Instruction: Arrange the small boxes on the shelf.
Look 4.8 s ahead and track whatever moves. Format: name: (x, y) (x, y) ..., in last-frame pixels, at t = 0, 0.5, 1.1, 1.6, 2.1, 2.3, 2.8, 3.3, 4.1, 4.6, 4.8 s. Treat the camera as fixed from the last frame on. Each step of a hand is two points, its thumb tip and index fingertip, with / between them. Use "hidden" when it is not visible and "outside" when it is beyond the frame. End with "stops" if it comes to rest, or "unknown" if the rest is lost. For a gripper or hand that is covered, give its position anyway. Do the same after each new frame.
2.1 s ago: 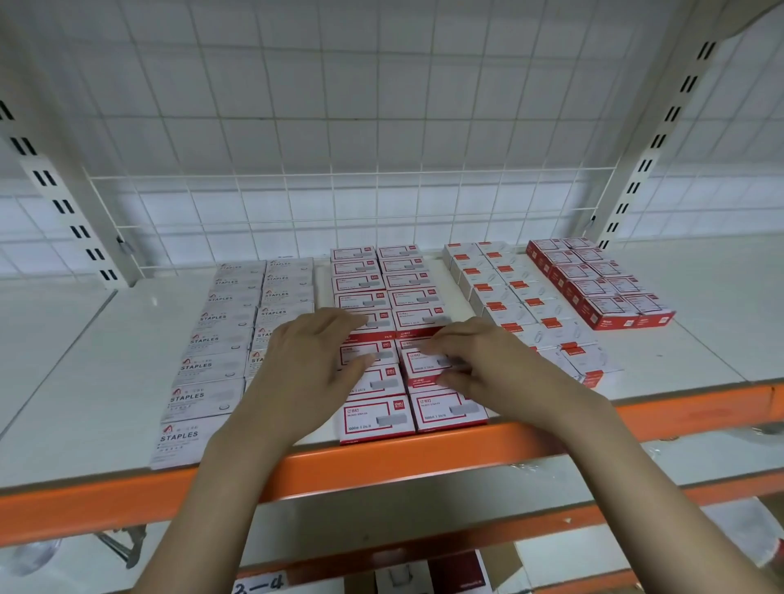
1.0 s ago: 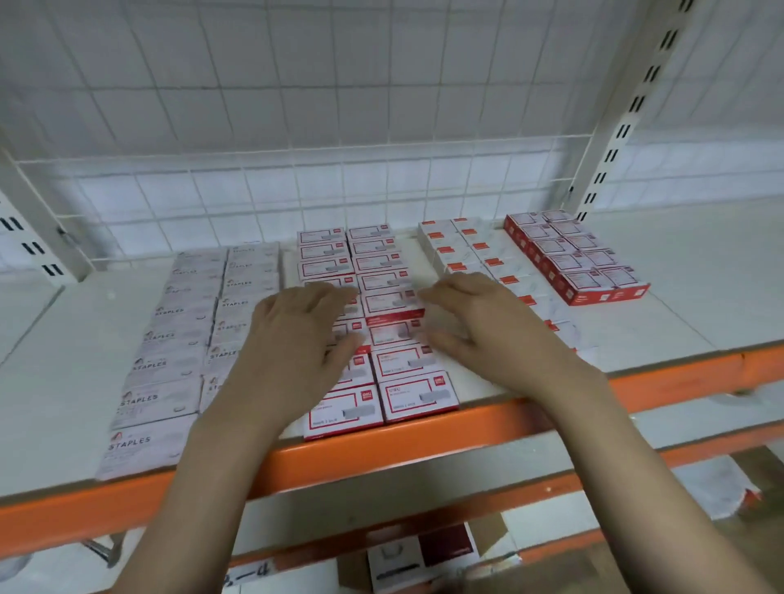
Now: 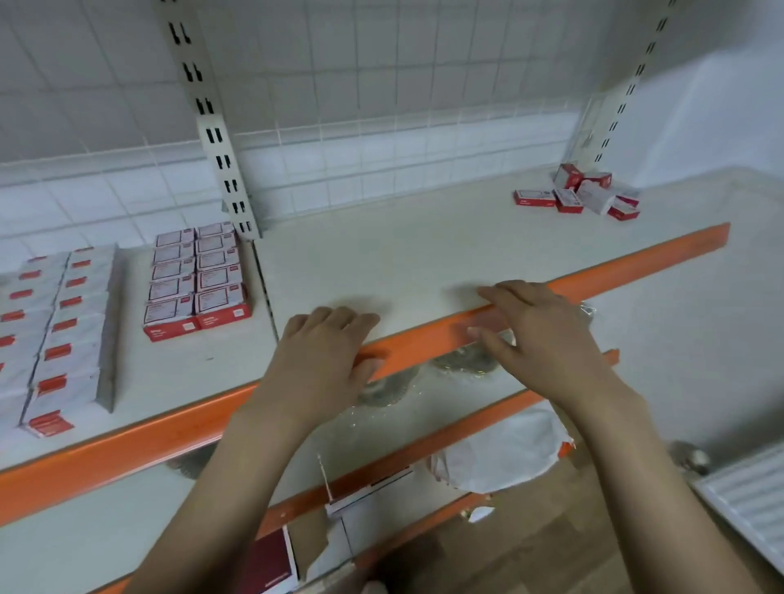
flat red and white staple box: (534, 197) (534, 197) (534, 197) (545, 197) (543, 200) (531, 211) (531, 227) (522, 234) (437, 240) (291, 276) (261, 284)
flat red and white staple box: (567, 200) (567, 200) (567, 200) (567, 200) (570, 198) (561, 201) (575, 191) (583, 217) (492, 245) (395, 268) (372, 270)
left hand: (387, 349)/(383, 300) (462, 231)/(465, 198) (542, 206)/(538, 179) (549, 201)/(542, 199) (542, 203)/(544, 196) (531, 217)/(532, 198) (542, 234)/(523, 201) (538, 239)/(518, 216) (448, 254)/(427, 212) (305, 292)/(295, 249) (278, 300)/(270, 258)
right hand: (473, 326)/(483, 296) (532, 241)/(540, 205) (602, 218)/(605, 187) (639, 214)/(636, 187) (573, 209)/(562, 174) (570, 215)/(548, 185) (574, 206)/(556, 165) (579, 234)/(566, 203) (475, 256)/(469, 226) (387, 288)/(363, 238) (365, 293)/(335, 236)

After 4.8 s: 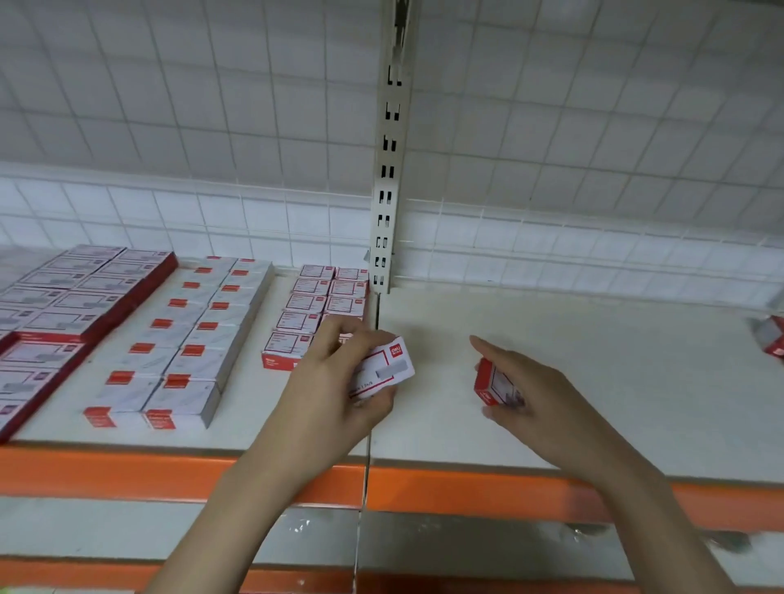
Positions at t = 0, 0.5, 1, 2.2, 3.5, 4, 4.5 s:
flat red and white staple box: (381, 367) (394, 353) (293, 311) outside outside outside hidden
flat red and white staple box: (497, 385) (486, 366) (396, 329) outside outside outside hidden
left hand: (390, 388)/(398, 340) (401, 370)/(400, 331) (300, 326)/(303, 291) outside outside (15, 375)/(79, 340) (354, 460)/(363, 427)
right hand: (480, 405)/(468, 332) (479, 384)/(467, 342) (387, 343)/(384, 300) outside/(5, 328) (3, 372)/(30, 343) (106, 375)/(145, 346) (500, 542)/(519, 493)

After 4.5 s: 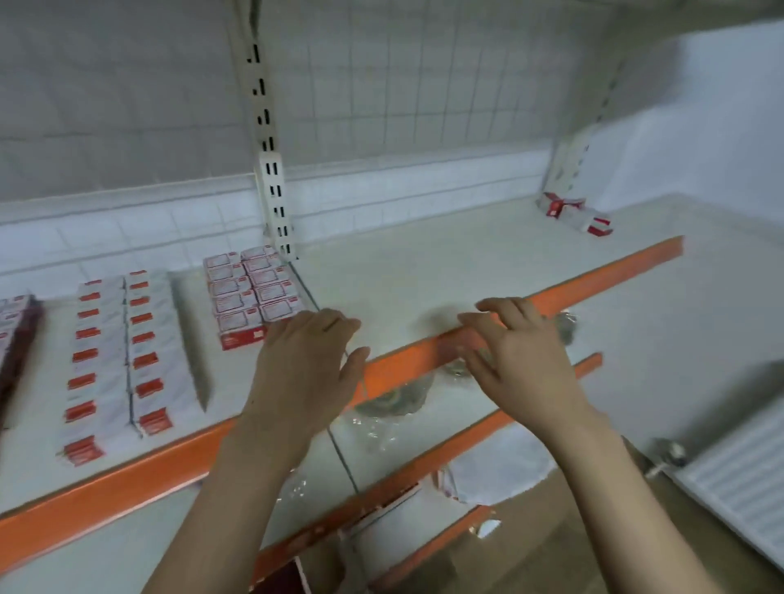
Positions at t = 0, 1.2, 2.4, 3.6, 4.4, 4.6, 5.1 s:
white STAPLES box: (576, 218) (576, 218) (588, 213) (554, 241) (434, 240) (401, 256) (346, 297)
flat red and white staple box: (599, 228) (599, 228) (595, 223) (575, 233) (475, 230) (447, 251) (415, 270)
left hand: (358, 355)/(350, 336) (586, 219)/(593, 199) (589, 214)/(576, 208) (562, 250)/(540, 231) (441, 249)/(432, 207) (415, 264)/(394, 221) (359, 313)/(332, 277)
right hand: (468, 347)/(465, 324) (659, 246)/(656, 225) (584, 226)/(606, 227) (579, 240)/(572, 225) (475, 243)/(471, 216) (448, 265)/(441, 236) (417, 284)/(407, 257)

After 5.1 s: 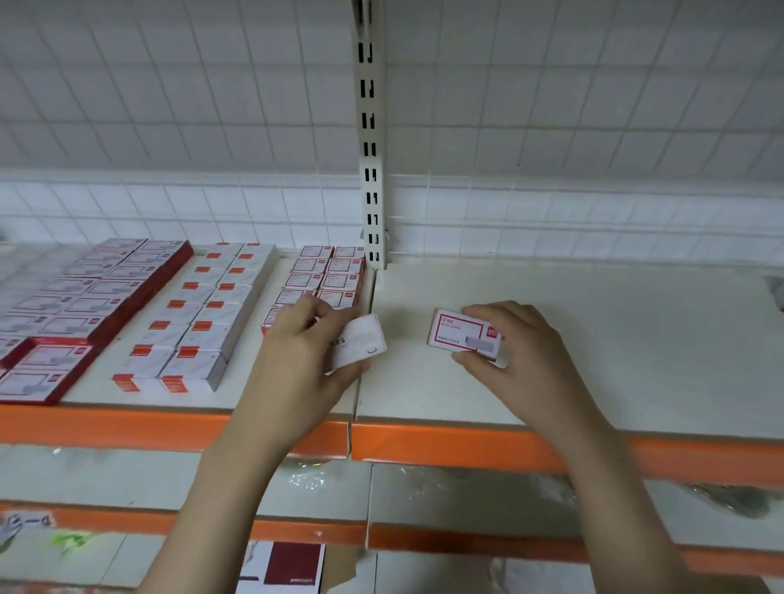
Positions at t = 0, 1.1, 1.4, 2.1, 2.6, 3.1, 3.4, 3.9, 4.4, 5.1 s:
white STAPLES box: (355, 340) outside outside outside outside outside outside outside outside outside
flat red and white staple box: (466, 334) (123, 344) (97, 354) (46, 355) (15, 359) (28, 351) outside outside outside outside
left hand: (363, 364)/(356, 312) (38, 340)/(25, 301) (23, 362)/(17, 318) outside outside outside outside outside outside (75, 400)/(112, 354)
right hand: (459, 353)/(461, 315) (121, 363)/(137, 318) (98, 373)/(114, 328) (43, 376)/(72, 334) (8, 371)/(37, 333) (33, 364)/(41, 343) outside/(10, 326) outside outside (97, 457)/(166, 418)

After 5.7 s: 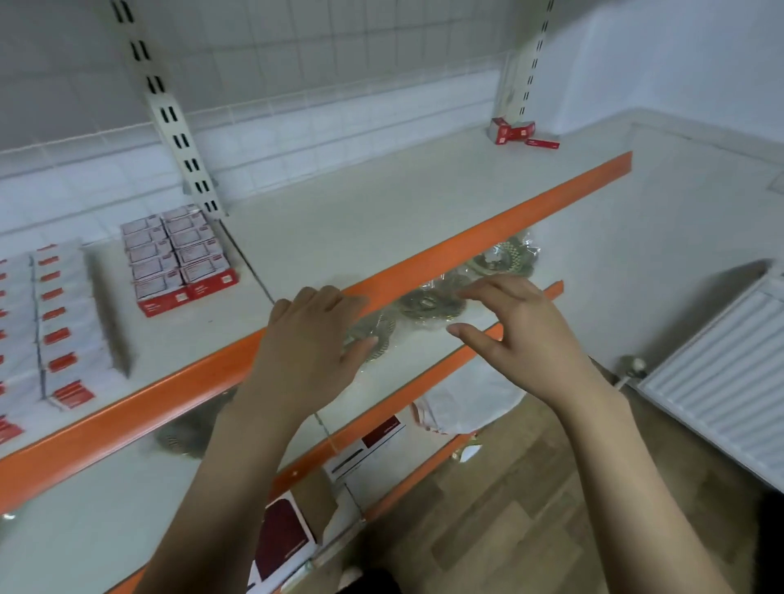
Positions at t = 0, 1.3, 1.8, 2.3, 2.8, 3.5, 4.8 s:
small red and white paper clip box: (499, 131) (499, 131) (500, 129) (501, 123) (506, 127) (450, 147) (372, 204)
small red and white paper clip box: (522, 130) (522, 130) (522, 130) (522, 129) (509, 134) (485, 139) (420, 200)
left hand: (371, 337)/(359, 316) (519, 144)/(511, 119) (510, 144)/(499, 131) (509, 136)/(501, 109) (521, 137)/(502, 111) (464, 160)/(449, 120) (388, 219)/(368, 191)
right hand: (452, 326)/(457, 297) (572, 165)/(571, 157) (577, 154)/(571, 143) (523, 133)/(529, 115) (512, 137)/(516, 125) (488, 147)/(482, 121) (425, 210)/(413, 180)

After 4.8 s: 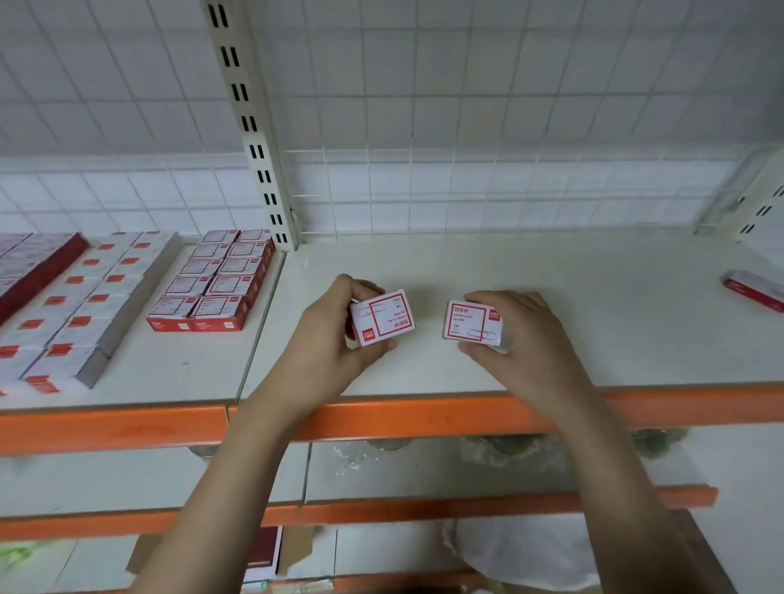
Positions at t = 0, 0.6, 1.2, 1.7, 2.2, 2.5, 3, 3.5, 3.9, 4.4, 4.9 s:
small red and white paper clip box: (381, 317) (336, 334) (100, 318) (55, 325) (127, 343) (133, 365) (142, 356) (164, 337) (146, 337) (139, 335) (131, 335)
small red and white paper clip box: (473, 323) (435, 334) (231, 314) (189, 341) (224, 353) (225, 353) (225, 351) (219, 350) (219, 352) (218, 336) hidden
left hand: (395, 342)/(378, 303) (342, 356)/(332, 308) (121, 338)/(96, 298) (72, 351)/(90, 282) (138, 370)/(139, 309) (136, 386)/(146, 322) (144, 377)/(160, 335) (162, 364)/(164, 330) (128, 357)/(130, 321) (136, 347)/(145, 315) (230, 343)/(249, 314)
right hand: (464, 344)/(465, 299) (430, 352)/(420, 317) (201, 332)/(200, 293) (152, 360)/(151, 316) (189, 369)/(192, 326) (191, 369)/(195, 329) (195, 369)/(197, 325) (185, 369)/(189, 321) (196, 364)/(198, 333) (193, 347)/(200, 318) (302, 363)/(320, 337)

